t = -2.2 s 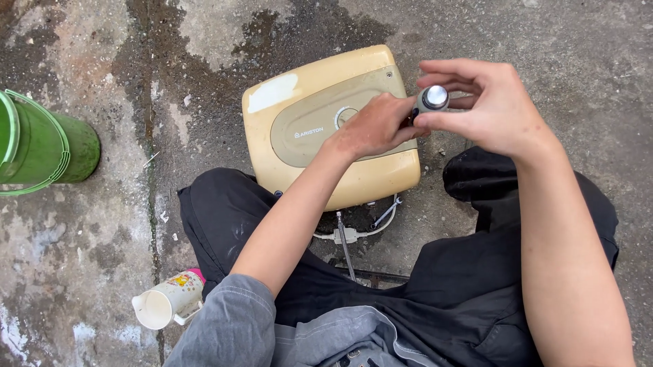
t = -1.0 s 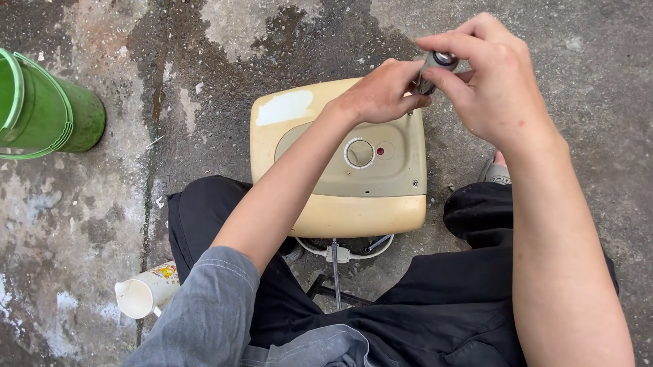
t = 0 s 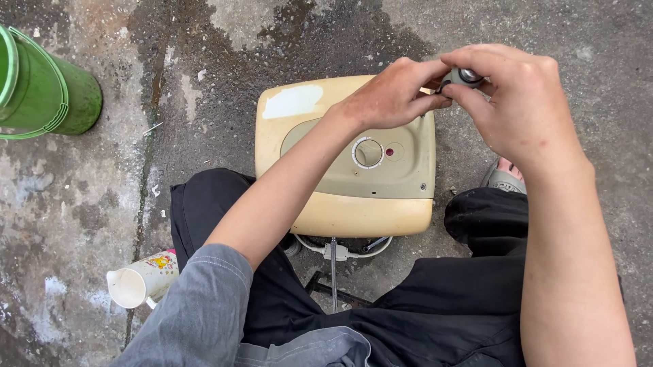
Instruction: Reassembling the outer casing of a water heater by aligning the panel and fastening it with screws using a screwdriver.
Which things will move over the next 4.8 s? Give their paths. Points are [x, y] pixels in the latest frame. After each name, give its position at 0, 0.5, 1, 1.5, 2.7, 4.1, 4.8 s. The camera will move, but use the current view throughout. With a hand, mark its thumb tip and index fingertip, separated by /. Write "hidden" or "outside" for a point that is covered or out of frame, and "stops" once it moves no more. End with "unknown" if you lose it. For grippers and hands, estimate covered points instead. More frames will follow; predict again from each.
grey and blue screwdriver: [452, 85] [454, 82] [450, 75] [452, 74] [450, 71] [457, 69] [450, 86]
left hand: [449, 98]/[449, 87] [458, 100]/[459, 83] [461, 92]/[462, 75] [462, 89]/[469, 71] [454, 83]/[480, 53] [462, 91]/[462, 60] [455, 107]/[433, 101]
right hand: [449, 86]/[445, 60] [465, 83]/[458, 52] [464, 82]/[466, 50] [469, 78]/[466, 47] [467, 75]/[458, 43] [459, 66]/[473, 50] [438, 70]/[469, 52]

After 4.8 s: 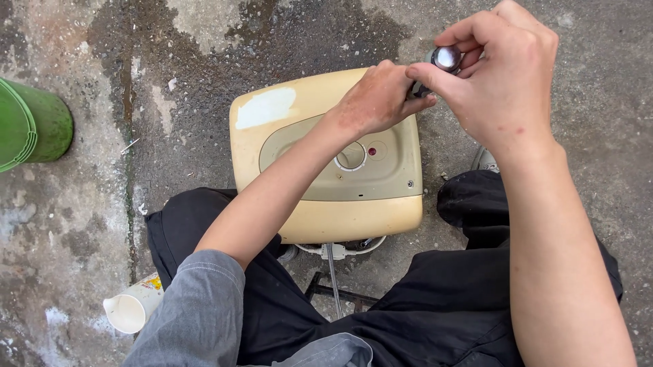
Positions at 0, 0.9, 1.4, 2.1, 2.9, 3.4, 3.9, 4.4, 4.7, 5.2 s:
grey and blue screwdriver: [426, 80] [202, 109] [225, 97] [217, 97] [219, 98] [219, 98] [221, 96] [221, 95] [228, 94] [227, 106]
left hand: [435, 99]/[412, 95] [230, 103]/[241, 108] [252, 91]/[266, 97] [241, 91]/[261, 105] [242, 93]/[260, 106] [238, 90]/[258, 100] [235, 87]/[256, 105] [244, 88]/[262, 98] [253, 88]/[267, 102] [255, 103]/[263, 115]
right hand: [411, 66]/[441, 44] [442, 169]/[444, 169] [449, 85]/[445, 77] [410, 103]/[398, 99] [403, 106]/[401, 104] [407, 105]/[407, 102] [411, 110]/[406, 109] [479, 107]/[467, 100] [474, 164]/[472, 160] [447, 173]/[447, 174]

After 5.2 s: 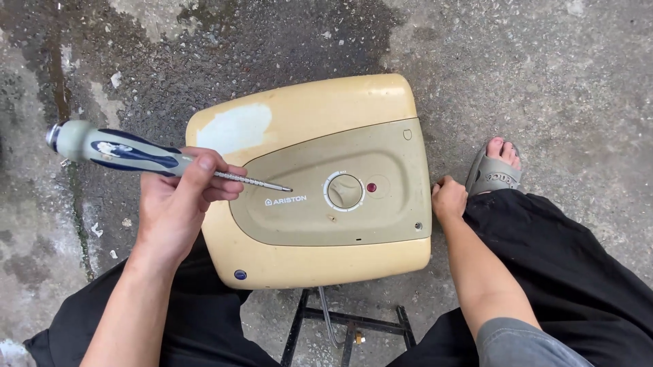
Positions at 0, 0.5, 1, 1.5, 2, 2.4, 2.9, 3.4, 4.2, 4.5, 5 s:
grey and blue screwdriver: [168, 162] [170, 154] [157, 179] [125, 200] [115, 202] [100, 210] [141, 217] [142, 269] outside outside outside
small beige screw cap: hidden hidden hidden [414, 242] [414, 236] [419, 225] [419, 230] [416, 235] [408, 281] [408, 281] hidden
left hand: [209, 155]/[223, 165] [211, 151]/[225, 160] [202, 169]/[218, 181] [164, 187]/[184, 198] [149, 194]/[178, 197] [133, 206]/[169, 206] [170, 220]/[200, 214] [162, 275]/[190, 246] outside outside outside
right hand: [440, 185]/[439, 185] [454, 177]/[451, 177] [452, 249]/[456, 231] [422, 237]/[413, 230] [425, 237]/[412, 230] [420, 225]/[419, 219] [419, 229]/[434, 206] [414, 236]/[430, 208] outside outside [351, 185]/[350, 189]

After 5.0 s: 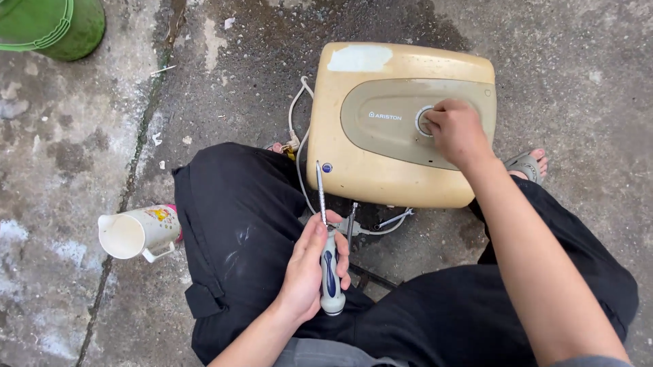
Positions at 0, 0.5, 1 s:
grey and blue screwdriver: [328, 245] [117, 209] [238, 186]
left hand: [323, 224]/[339, 223] [100, 207]/[123, 192] [242, 184]/[237, 177]

